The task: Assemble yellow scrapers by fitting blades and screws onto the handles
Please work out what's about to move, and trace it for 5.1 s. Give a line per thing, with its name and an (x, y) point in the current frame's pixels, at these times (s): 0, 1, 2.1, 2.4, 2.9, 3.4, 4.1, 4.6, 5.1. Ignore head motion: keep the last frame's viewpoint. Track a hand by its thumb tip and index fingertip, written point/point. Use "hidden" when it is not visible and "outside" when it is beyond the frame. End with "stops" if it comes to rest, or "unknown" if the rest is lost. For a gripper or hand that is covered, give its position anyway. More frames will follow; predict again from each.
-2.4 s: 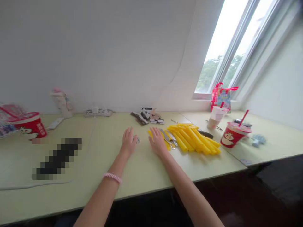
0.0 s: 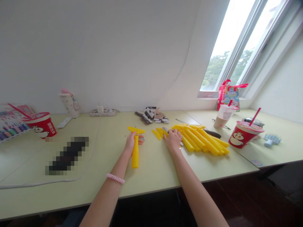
yellow scraper handle: (136, 148) (136, 148) (136, 150) (137, 150) (135, 148) (135, 149) (137, 154) (135, 157) (135, 156)
metal scraper blade: hidden hidden (156, 128) (148, 129) (144, 131) (144, 133) (142, 132) stops
left hand: (136, 132)/(140, 132) (136, 132)/(140, 133) (139, 133)/(141, 134) (140, 134)/(141, 134) (137, 133)/(140, 133) (137, 132)/(140, 134) (145, 136)/(146, 138) (140, 133)/(139, 136) (138, 132)/(134, 130)
right hand: (165, 134)/(169, 133) (165, 132)/(164, 132) (159, 121)/(160, 121) (154, 129)/(157, 129) (152, 133)/(150, 133) (150, 135)/(150, 137) (148, 136)/(146, 138) stops

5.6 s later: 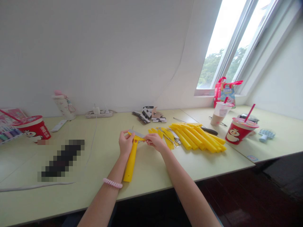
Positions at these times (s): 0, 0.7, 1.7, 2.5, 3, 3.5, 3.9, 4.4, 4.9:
flat yellow clamp plate: hidden (152, 131) (152, 133) (151, 130) (142, 133) (135, 137) stops
left hand: (135, 133)/(129, 131) (131, 133)/(131, 135) (129, 134)/(129, 135) (133, 135)/(133, 137) (134, 134)/(134, 136) (132, 136)/(133, 136) (132, 136)/(133, 137) (131, 132)/(133, 136) (129, 134)/(134, 134)
right hand: (144, 139)/(145, 140) (142, 137)/(141, 139) (156, 135)/(154, 132) (153, 130)/(155, 126) (147, 133)/(148, 133) (140, 138)/(139, 138) (140, 138)/(138, 139) (140, 137)/(138, 139) (139, 138)/(137, 137)

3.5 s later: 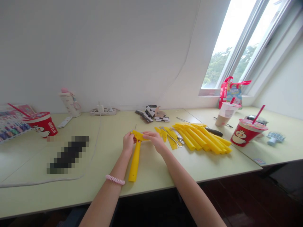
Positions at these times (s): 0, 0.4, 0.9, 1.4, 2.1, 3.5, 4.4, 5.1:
flat yellow clamp plate: (139, 136) (140, 135) (139, 135) (138, 136) (142, 136) (141, 134) (133, 133) (138, 135)
small silver screw: hidden hidden hidden hidden hidden hidden (144, 138) (149, 131)
left hand: (135, 134)/(136, 134) (136, 134)/(136, 135) (135, 130)/(137, 134) (133, 132)/(137, 133) (139, 130)/(141, 133) (145, 134)/(144, 136) (135, 133)/(134, 133) (140, 135)/(139, 135)
right hand: (143, 136)/(143, 136) (144, 136)/(142, 138) (144, 136)/(141, 138) (143, 136)/(140, 135) (145, 135)/(144, 131) (145, 137)/(144, 139) (146, 139)/(145, 139) (150, 131)/(149, 133)

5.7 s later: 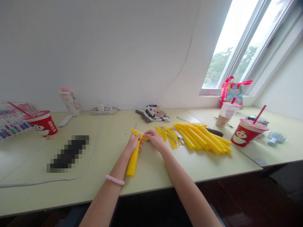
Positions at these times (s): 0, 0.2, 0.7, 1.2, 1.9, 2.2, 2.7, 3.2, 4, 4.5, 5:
yellow scraper handle: (135, 154) (134, 151) (134, 152) (135, 154) (137, 157) (138, 157) (139, 159) (138, 158) (137, 157) (139, 154) (147, 144)
flat yellow clamp plate: (139, 134) (134, 133) (134, 134) (138, 134) (145, 139) (146, 140) (149, 142) (148, 141) (146, 139) (148, 137) (147, 136)
small silver screw: (144, 134) (147, 140) hidden hidden hidden hidden hidden hidden hidden hidden hidden
left hand: (140, 135)/(139, 135) (136, 133)/(135, 133) (136, 134)/(134, 134) (140, 134)/(138, 134) (148, 138)/(148, 138) (148, 139)/(149, 139) (150, 142)/(151, 140) (149, 140)/(150, 139) (148, 137)/(147, 139) (146, 139)/(142, 132) (147, 151)/(152, 141)
right hand: (145, 135)/(145, 134) (150, 134)/(147, 134) (146, 136)/(145, 137) (149, 138)/(146, 138) (144, 135)/(143, 136) (144, 137)/(144, 136) (147, 138)/(150, 136) (146, 137)/(146, 138) (147, 136)/(147, 139) stops

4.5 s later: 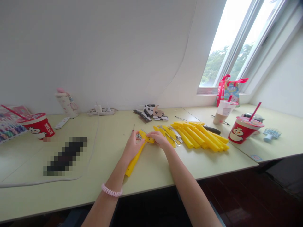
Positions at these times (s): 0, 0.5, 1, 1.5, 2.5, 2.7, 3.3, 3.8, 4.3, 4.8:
yellow scraper handle: (137, 154) (145, 144) (145, 143) (131, 142) (135, 146) (135, 146) (133, 147) (133, 147) (130, 141) (124, 139)
flat yellow clamp plate: (146, 137) (146, 136) (146, 135) (138, 123) (144, 129) (144, 129) (143, 128) (143, 128) (134, 125) (124, 125)
left hand: (144, 139)/(140, 132) (146, 151)/(151, 141) (140, 148)/(150, 138) (138, 133)/(139, 124) (142, 137)/(142, 128) (143, 138)/(142, 128) (142, 137)/(142, 127) (142, 137)/(142, 127) (134, 131)/(131, 125) (125, 130)/(122, 126)
right hand: (147, 136)/(148, 138) (147, 136)/(148, 139) (147, 135)/(147, 137) (148, 136)/(146, 136) (150, 131)/(150, 131) (149, 131)/(149, 132) (149, 131)/(150, 132) (148, 131)/(149, 132) (151, 128)/(149, 129) (132, 132)/(135, 132)

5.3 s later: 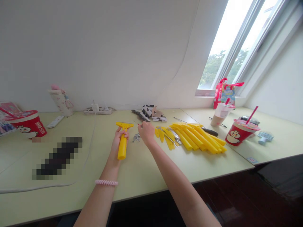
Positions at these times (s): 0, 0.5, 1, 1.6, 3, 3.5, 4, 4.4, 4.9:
yellow scraper handle: (124, 141) (127, 144) (128, 145) (128, 145) stops
flat yellow clamp plate: (125, 125) (134, 127) (135, 128) (136, 128) (138, 129) stops
small screwdriver: (141, 125) (152, 128) (152, 127) (153, 128) (154, 131) stops
left hand: (126, 131)/(122, 125) (133, 134)/(131, 126) (134, 135)/(132, 126) (135, 136)/(133, 128) (136, 137)/(135, 129) stops
right hand: (141, 125)/(141, 127) (159, 125)/(155, 126) (158, 126)/(154, 126) (158, 126)/(155, 126) (158, 127)/(157, 128) stops

